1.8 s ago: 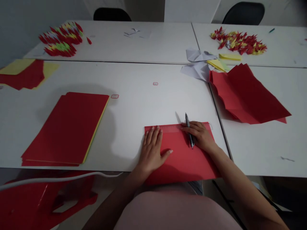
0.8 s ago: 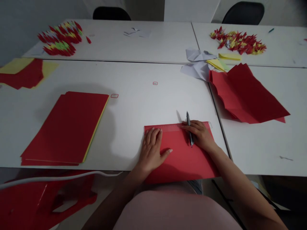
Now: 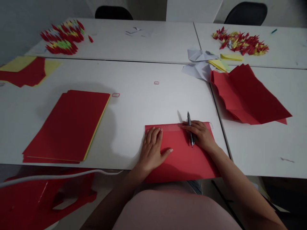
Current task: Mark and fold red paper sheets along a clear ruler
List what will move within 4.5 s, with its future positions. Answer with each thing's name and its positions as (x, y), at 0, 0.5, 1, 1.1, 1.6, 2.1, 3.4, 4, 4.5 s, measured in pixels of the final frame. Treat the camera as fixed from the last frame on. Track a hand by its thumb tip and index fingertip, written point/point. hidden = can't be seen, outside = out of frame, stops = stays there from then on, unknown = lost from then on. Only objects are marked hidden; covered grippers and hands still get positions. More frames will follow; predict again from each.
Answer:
black pen: (190, 129) (190, 129) (190, 129) (190, 129) (190, 129) (190, 129) (176, 111) (178, 114) (177, 115)
right hand: (191, 132)/(181, 126) (191, 131)/(182, 127) (190, 132)/(181, 126) (191, 132)/(182, 126) (191, 131)/(181, 127) (190, 131)/(182, 127) (161, 117)/(168, 116) (164, 117)/(170, 120) (163, 117)/(170, 121)

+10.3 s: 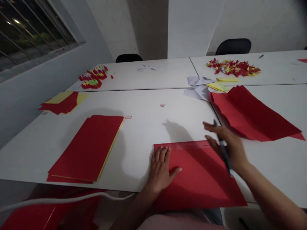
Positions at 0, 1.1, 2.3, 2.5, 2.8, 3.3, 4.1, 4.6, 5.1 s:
red paper sheet: (194, 175) (194, 175) (180, 173) (179, 172) (179, 172) (182, 170) (156, 169) (157, 168) (156, 165)
clear plastic ruler: (186, 146) (187, 145) (185, 146) (185, 145) (183, 145) (190, 141) (189, 138) (187, 133) (188, 131)
black pen: (223, 149) (216, 160) (221, 159) (219, 158) (215, 158) (207, 153) (204, 149) (200, 143) (197, 142)
left hand: (180, 169)/(170, 149) (178, 163)/(171, 147) (165, 158)/(168, 146) (168, 157)/(168, 145) (168, 157)/(170, 145) (168, 164)/(167, 152) (163, 148)/(163, 149) (170, 145)/(170, 137) (170, 145)/(169, 135)
right hand: (206, 140)/(202, 133) (211, 151)/(203, 145) (215, 152)/(210, 146) (212, 151)/(207, 145) (205, 150)/(202, 145) (202, 145)/(193, 141) (204, 142)/(195, 139) (201, 136)/(192, 134) (200, 137)/(191, 133)

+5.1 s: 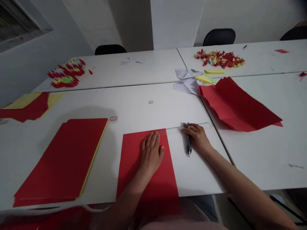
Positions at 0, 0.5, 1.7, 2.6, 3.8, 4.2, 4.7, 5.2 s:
black pen: (189, 140) (189, 140) (189, 140) (189, 140) (174, 118) (157, 117) stops
right hand: (190, 134)/(182, 131) (190, 133)/(182, 131) (191, 134)/(182, 131) (191, 133)/(182, 131) (161, 123)/(162, 125) (147, 125)/(154, 126) stops

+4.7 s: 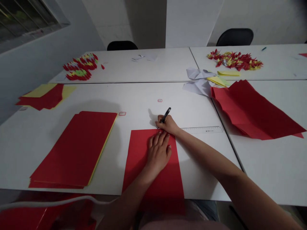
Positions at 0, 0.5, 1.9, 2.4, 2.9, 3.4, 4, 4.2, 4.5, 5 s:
red paper sheet: (153, 169) (153, 170) (177, 170) (178, 175) stops
clear plastic ruler: (190, 131) (190, 131) (178, 129) (179, 133) stops
black pen: (165, 117) (165, 117) (183, 141) (185, 145) stops
left hand: (169, 145)/(169, 135) (169, 145)/(169, 135) (169, 161)/(163, 147) (166, 152)/(162, 145) (165, 148)/(160, 137) stops
right hand: (156, 123)/(162, 125) (156, 123)/(162, 125) (176, 135)/(168, 134) (176, 139)/(170, 136) stops

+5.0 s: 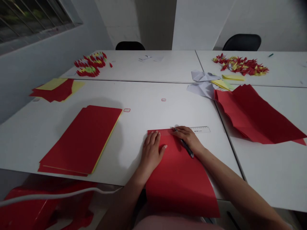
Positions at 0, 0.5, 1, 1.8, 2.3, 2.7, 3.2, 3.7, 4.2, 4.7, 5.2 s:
black pen: (184, 143) (184, 143) (184, 143) (184, 143) (184, 143) (184, 143) (182, 118) (172, 117) (172, 117) (173, 116) (203, 137)
right hand: (177, 137)/(170, 133) (177, 137)/(170, 134) (176, 136)/(170, 134) (177, 137)/(170, 134) (177, 137)/(170, 134) (176, 137)/(170, 134) (169, 122)/(170, 124) (163, 123)/(168, 125) (163, 123)/(168, 125) (163, 121)/(169, 124) (193, 129)/(188, 129)

